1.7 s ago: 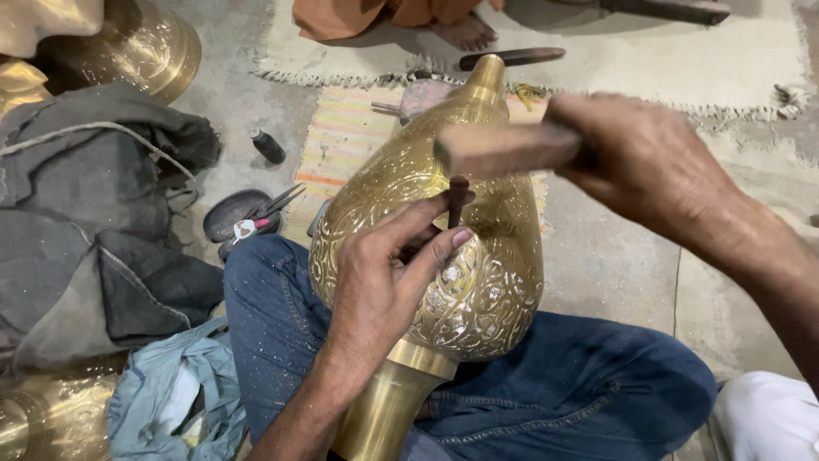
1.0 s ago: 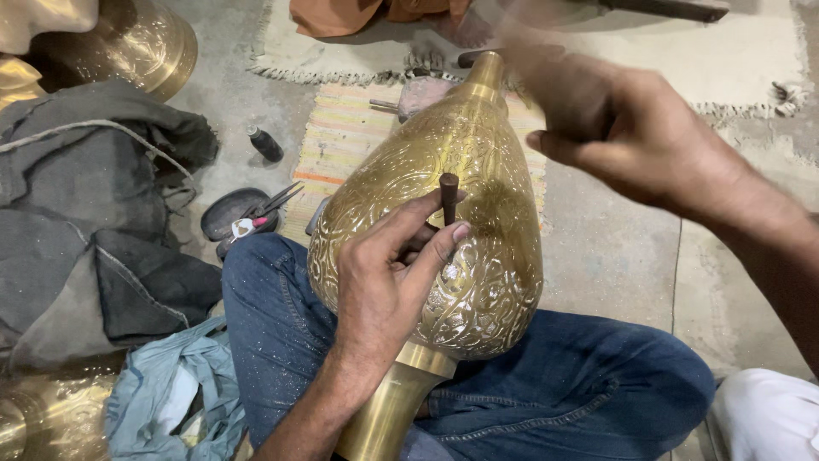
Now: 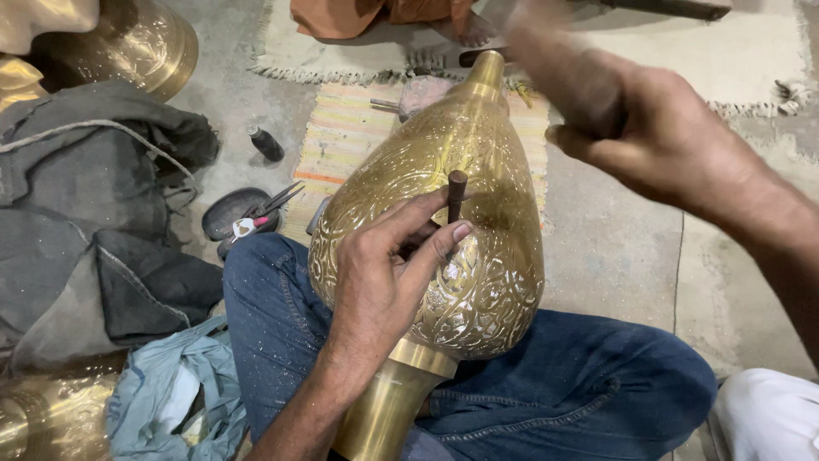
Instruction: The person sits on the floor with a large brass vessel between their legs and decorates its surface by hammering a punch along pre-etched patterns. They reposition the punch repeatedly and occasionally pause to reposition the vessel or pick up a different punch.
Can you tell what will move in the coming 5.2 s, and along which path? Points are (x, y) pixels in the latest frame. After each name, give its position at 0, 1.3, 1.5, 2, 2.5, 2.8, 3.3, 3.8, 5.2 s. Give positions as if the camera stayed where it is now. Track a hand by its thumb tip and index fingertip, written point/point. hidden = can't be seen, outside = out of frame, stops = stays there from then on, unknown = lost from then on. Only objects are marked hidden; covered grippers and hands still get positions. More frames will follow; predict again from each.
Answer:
dark metal punch: (456, 202) (297, 224) (290, 230) (286, 232) (318, 227) (288, 169) (308, 167) (306, 141) (429, 321)
wooden mallet stick: (573, 79) (531, 228) (614, 214) (536, 205) (535, 199) (613, 189) (625, 185) (620, 213) (556, 274)
left hand: (460, 237)/(452, 201) (315, 231)/(307, 200) (304, 236)/(295, 208) (301, 237)/(295, 211) (332, 235)/(325, 202) (306, 181)/(294, 155) (312, 167)/(311, 153) (299, 145)/(304, 125) (433, 324)/(437, 300)
right hand: (561, 148)/(568, 114) (568, 233)/(567, 200) (601, 237)/(631, 213) (489, 266)/(555, 212) (489, 260)/(561, 211) (565, 223)/(613, 210) (577, 219)/(597, 201) (572, 238)/(581, 221) (564, 296)/(579, 257)

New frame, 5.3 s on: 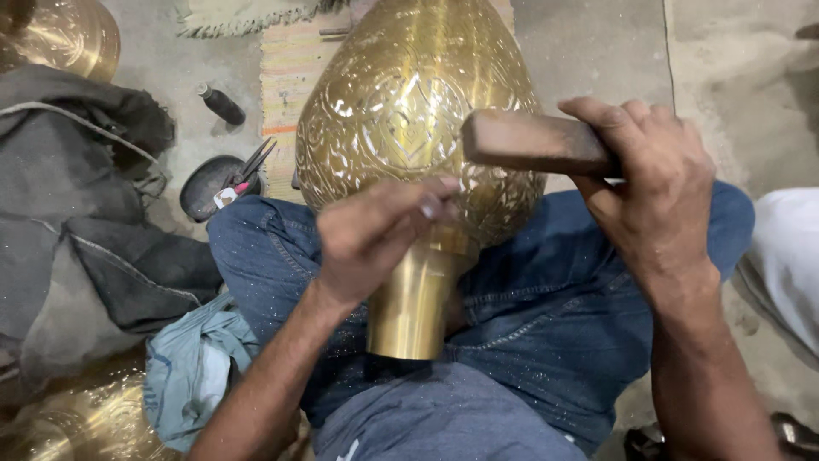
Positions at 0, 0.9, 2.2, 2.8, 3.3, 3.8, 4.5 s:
dark metal punch: (431, 206) (458, 203) (460, 197) stops
wooden mallet stick: (550, 145) (735, 155) (698, 162) (580, 171) (608, 168) (561, 164) (581, 169)
left hand: (436, 211)/(438, 184) (447, 210)/(460, 180) (449, 212)/(458, 176) (455, 212)/(463, 174) (455, 211)/(460, 173) (446, 211)/(448, 174) (453, 210)/(464, 173)
right hand: (573, 159)/(580, 108) (599, 144)/(626, 131) (635, 139)/(654, 123) (655, 147)/(649, 132) (642, 138)/(662, 140) (636, 131)/(637, 119) (641, 136)/(649, 126)

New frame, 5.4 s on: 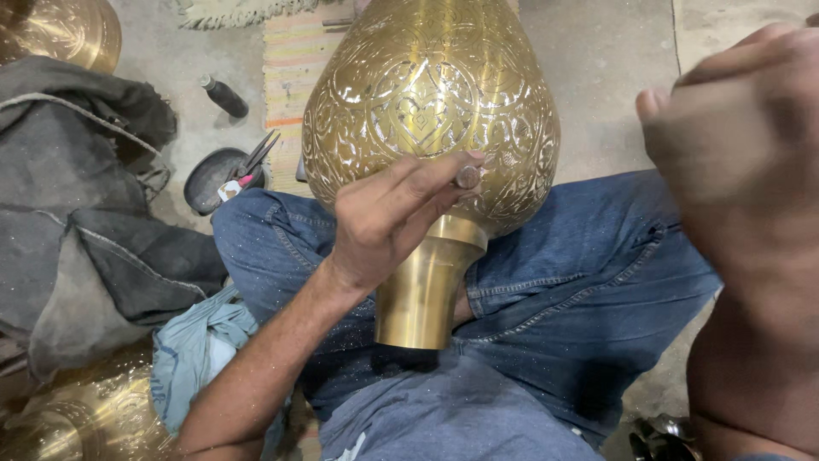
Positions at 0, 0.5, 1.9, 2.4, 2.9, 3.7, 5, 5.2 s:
dark metal punch: (467, 177) (471, 179) hidden hidden (452, 151) (381, 146) (353, 169) (377, 171)
wooden mallet stick: (723, 141) (595, 138) (577, 154) (583, 149) (771, 134) (620, 119) (552, 56) (506, 72)
left hand: (459, 201)/(463, 162) (461, 197)/(467, 158) (459, 194)/(460, 155) (462, 193)/(470, 154) (460, 186)/(465, 149) (395, 158)/(380, 125) (375, 172)/(349, 148) (398, 177)/(376, 154)
right hand: (653, 112)/(678, 110) (671, 118)/(676, 107) (664, 133)/(674, 109) (658, 135)/(666, 117) (662, 94)/(696, 72) (624, 120)/(647, 102) (569, 71)/(597, 29) (540, 72)/(552, 29)

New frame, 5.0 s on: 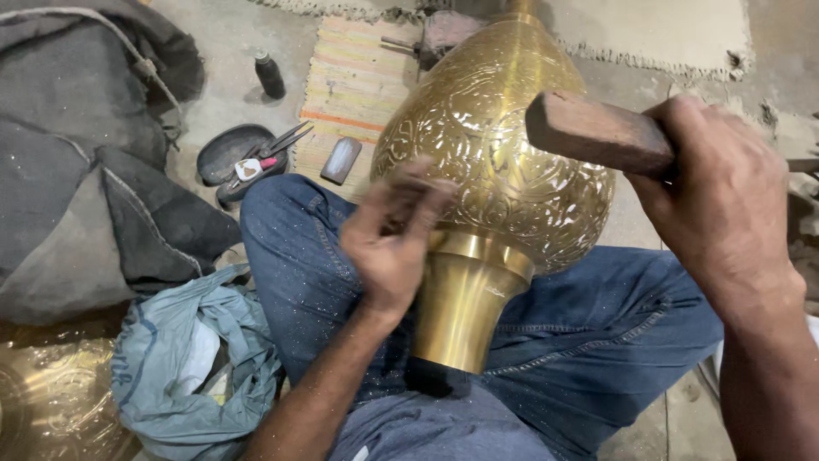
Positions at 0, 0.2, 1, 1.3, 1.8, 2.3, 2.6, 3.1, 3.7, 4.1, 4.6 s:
dark metal punch: (420, 186) (438, 193) (452, 159) (502, 127) (501, 124) (514, 128) (518, 129) (527, 131) (531, 131) (520, 126) (526, 126)
wooden mallet stick: (614, 138) (580, 141) (586, 154) (596, 137) (591, 65) outside (642, 13) (681, 7) (602, 94) (652, 30) (633, 69)
left hand: (439, 193)/(423, 165) (454, 203)/(443, 177) (463, 170)/(452, 125) (508, 158)/(507, 109) (500, 162)/(494, 122) (511, 162)/(510, 115) (513, 161)/(512, 118) (514, 167)/(518, 124) (523, 159)/(531, 115) (519, 162)/(514, 118) (517, 163)/(518, 118)
right hand: (623, 154)/(660, 129) (608, 149)/(637, 119) (612, 174)/(629, 151) (612, 167)/(629, 137) (609, 104)/(613, 57) (623, 70)/(641, 40) (621, 91)/(638, 58) (629, 86)/(642, 57) (624, 103)/(649, 81) (659, 67)/(687, 28) (618, 107)/(633, 84)

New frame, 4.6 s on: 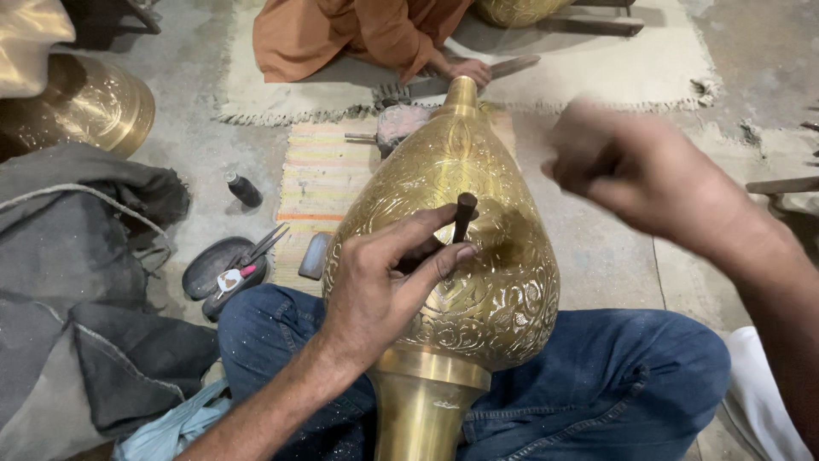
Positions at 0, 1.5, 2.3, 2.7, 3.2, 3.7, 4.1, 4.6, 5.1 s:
wooden mallet stick: (569, 143) (542, 182) (539, 173) (620, 111) (623, 110) (607, 111) (643, 103) (611, 102) (606, 110)
right hand: (564, 179)/(573, 157) (567, 190)/(576, 159) (572, 176)/(581, 153) (571, 180)/(583, 167) (573, 183)/(587, 158) (576, 176)/(592, 151) (582, 158)/(599, 156) (574, 179)/(595, 160) (578, 163)/(598, 139)

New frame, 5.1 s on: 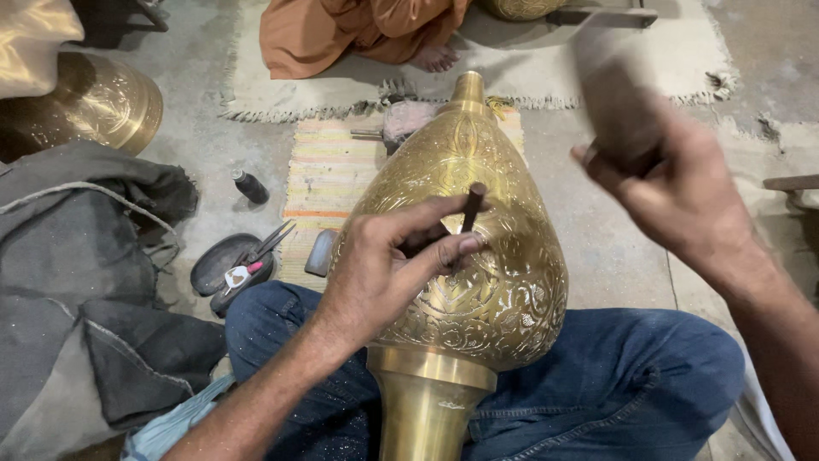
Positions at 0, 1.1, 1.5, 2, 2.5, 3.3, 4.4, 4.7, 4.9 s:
dark metal punch: (470, 214) (462, 217) (295, 194) (316, 212) (294, 200) (435, 213) (425, 192) (482, 201) (492, 202)
wooden mallet stick: (617, 105) (547, 179) (590, 192) (614, 209) (625, 206) (594, 186) (563, 220) (562, 213) (572, 212)
left hand: (464, 246)/(463, 204) (452, 246)/(453, 209) (301, 183)/(294, 170) (319, 204)/(319, 193) (296, 194)/(289, 179) (447, 245)/(445, 196) (440, 225)/(434, 177) (471, 232)/(477, 197) (475, 232)/(486, 198)
right hand: (588, 160)/(609, 135) (581, 192)/(587, 165) (556, 205)/(579, 190) (563, 221)/(572, 217) (579, 217)/(609, 199) (550, 245)/(608, 196) (569, 258)/(577, 218) (568, 252)/(576, 210) (570, 244)/(584, 203)

